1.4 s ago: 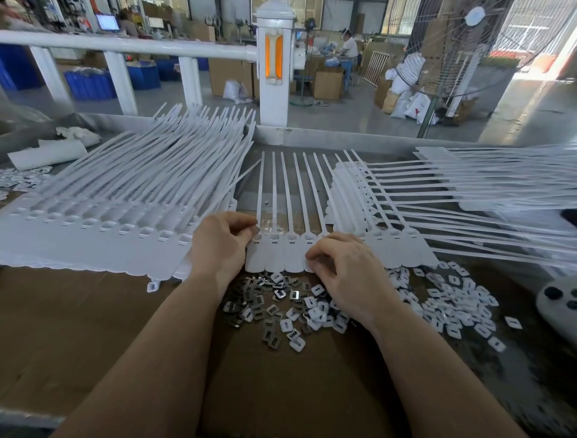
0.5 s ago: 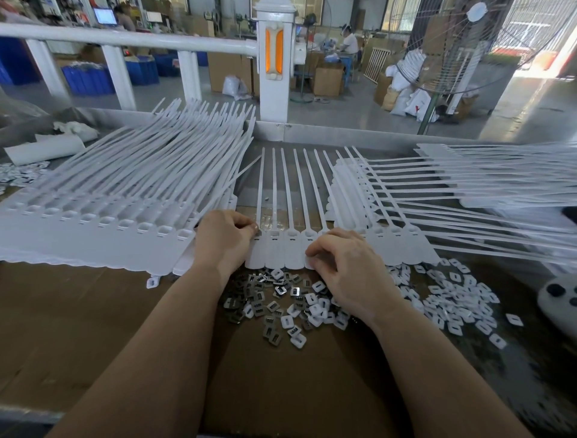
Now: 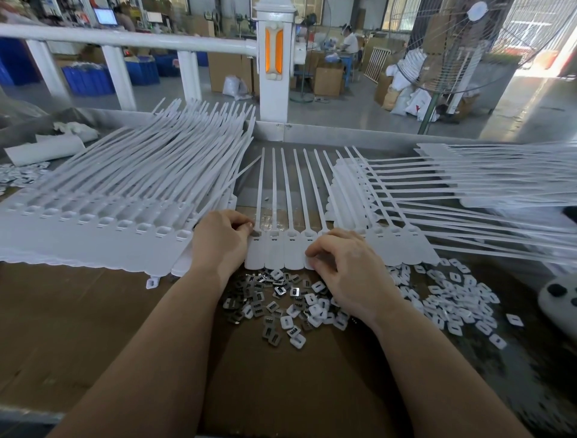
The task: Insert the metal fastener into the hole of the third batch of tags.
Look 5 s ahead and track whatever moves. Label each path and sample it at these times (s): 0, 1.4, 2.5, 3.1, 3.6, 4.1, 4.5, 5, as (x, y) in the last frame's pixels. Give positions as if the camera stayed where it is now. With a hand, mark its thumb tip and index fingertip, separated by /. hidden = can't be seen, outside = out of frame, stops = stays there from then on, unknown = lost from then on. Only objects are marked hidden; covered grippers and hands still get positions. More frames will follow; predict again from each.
left hand: (246, 219)/(252, 218) (249, 221)/(251, 223) (275, 233)/(281, 231) (282, 238)/(287, 238) (295, 261)/(300, 262) (294, 275)/(300, 272) stops
right hand: (309, 253)/(303, 252) (308, 253)/(302, 252) (282, 271)/(268, 261) (294, 253)/(291, 259) (308, 264)/(311, 273) (317, 270)/(309, 278) (291, 275)/(291, 270) (281, 288)/(281, 282)

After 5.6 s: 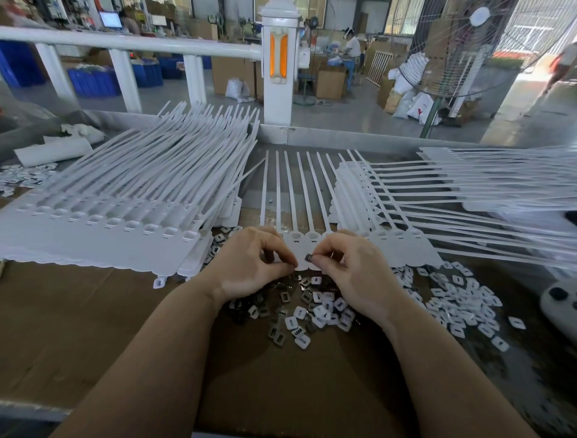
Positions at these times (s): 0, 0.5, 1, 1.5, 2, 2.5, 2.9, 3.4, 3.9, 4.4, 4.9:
small metal fastener: hidden (306, 252) (305, 245) (296, 235) (276, 231) (279, 233) (279, 235) (279, 236) hidden hidden hidden
small metal fastener: (309, 258) (309, 253) (309, 246) (320, 243) (317, 248) (316, 252) (315, 252) (317, 249) (324, 235) (296, 230) (298, 236)
left hand: (297, 267)/(301, 268) (310, 254)/(311, 250) (310, 245)/(308, 246) (294, 232)/(293, 236) (272, 220)/(274, 225) (277, 225)/(276, 229) (281, 232)/(276, 231) (278, 232)/(283, 230) (322, 237)/(326, 235) (294, 222)/(295, 226) (304, 230)/(298, 234)
right hand: (308, 254)/(309, 259) (306, 249)/(304, 253) (305, 242)/(305, 250) (322, 231)/(321, 240) (321, 236)/(318, 241) (318, 238)/(316, 245) (317, 240)/(315, 244) (320, 236)/(317, 242) (325, 229)/(320, 237) (328, 226)/(325, 233) (325, 232)/(324, 235)

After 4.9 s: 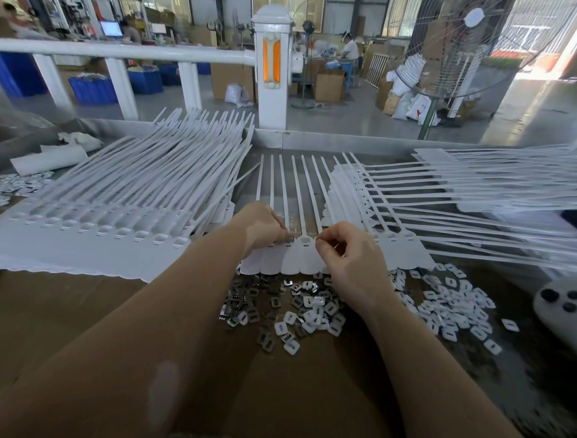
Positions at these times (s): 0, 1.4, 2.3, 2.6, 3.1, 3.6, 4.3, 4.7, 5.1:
strip of white plastic seal tags: (322, 226) (321, 230) (319, 240) stops
small metal fastener: (289, 240) (287, 243) (284, 255) stops
small metal fastener: hidden hidden hidden hidden hidden (273, 303) (307, 244) (304, 243) (298, 245)
left hand: (296, 234)/(289, 238) (278, 237)/(294, 236) (274, 244)/(290, 247) (273, 246)/(290, 249) (274, 246)/(292, 251) (272, 246)/(291, 250) (299, 245)/(305, 243) (303, 239)/(304, 244) (298, 234)/(296, 241)
right hand: (315, 236)/(314, 239) (343, 239)/(336, 233) (286, 291)/(288, 286) (286, 300)/(290, 290) (280, 311)/(276, 303) (272, 306)/(263, 298) (311, 240)/(304, 241) (314, 234)/(307, 234) (341, 223)/(337, 224)

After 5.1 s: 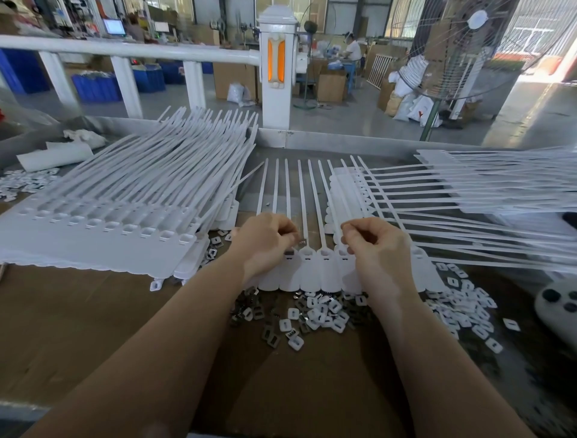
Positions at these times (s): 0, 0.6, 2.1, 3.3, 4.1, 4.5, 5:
left hand: (302, 232)/(300, 239) (309, 242)/(307, 243) (266, 307)/(257, 290) (318, 256)/(319, 247) (326, 241)/(327, 243) (326, 247)/(324, 245) (319, 249)/(325, 245)
right hand: (345, 222)/(341, 222) (342, 222)/(339, 223) (306, 253)/(300, 251) (318, 245)/(314, 240) (360, 224)/(358, 221) stops

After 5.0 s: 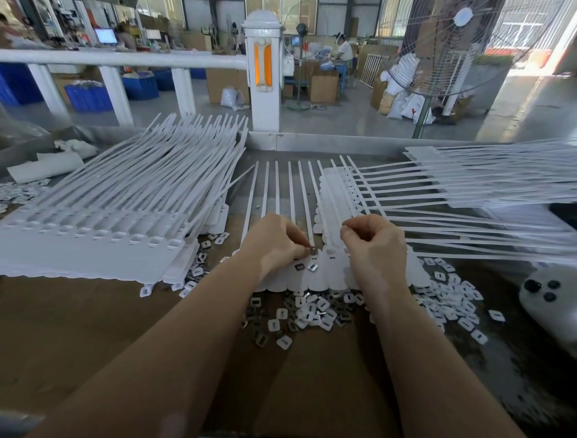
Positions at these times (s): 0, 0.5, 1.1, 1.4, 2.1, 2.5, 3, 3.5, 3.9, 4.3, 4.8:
small metal fastener: (313, 267) (313, 267) (313, 267) (313, 267) (313, 267) (313, 267) (315, 268) (320, 239) (328, 242) (332, 248) (331, 252)
left hand: (308, 248)/(313, 244) (318, 244)/(317, 243) (310, 240)/(319, 245) (310, 239)/(318, 244) (314, 246)/(321, 247) (309, 244)/(318, 244) (322, 269)/(315, 264) (319, 238)/(321, 242) (327, 236)/(329, 238) (333, 241)/(334, 244) (336, 247)/(330, 244)

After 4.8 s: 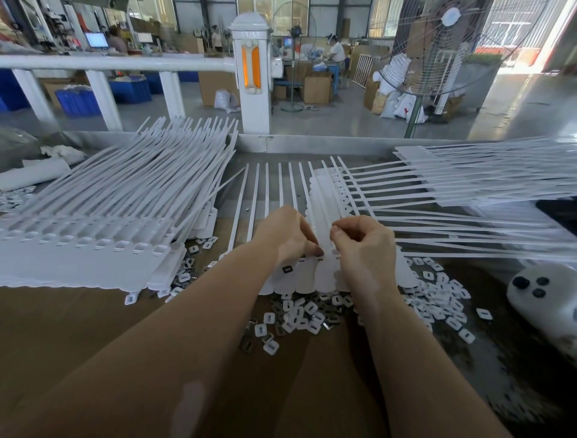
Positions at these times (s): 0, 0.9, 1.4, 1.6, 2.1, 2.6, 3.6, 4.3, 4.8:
small metal fastener: (288, 269) (288, 269) (288, 270) hidden hidden hidden (287, 264) (284, 256) (284, 256)
left hand: (325, 249)/(319, 246) (296, 257)/(297, 254) (293, 266)/(290, 264) (293, 264)/(291, 261) (293, 262)/(293, 265) (298, 261)/(297, 265) (282, 245)/(283, 250) (282, 251)/(282, 252) (281, 254)/(283, 258)
right hand: (334, 224)/(330, 222) (332, 225)/(330, 220) (342, 221)/(339, 217) (342, 221)/(339, 218) (332, 227)/(330, 226) (303, 249)/(296, 243) (291, 263)/(284, 259) (286, 269)/(284, 265) (282, 279)/(285, 273)

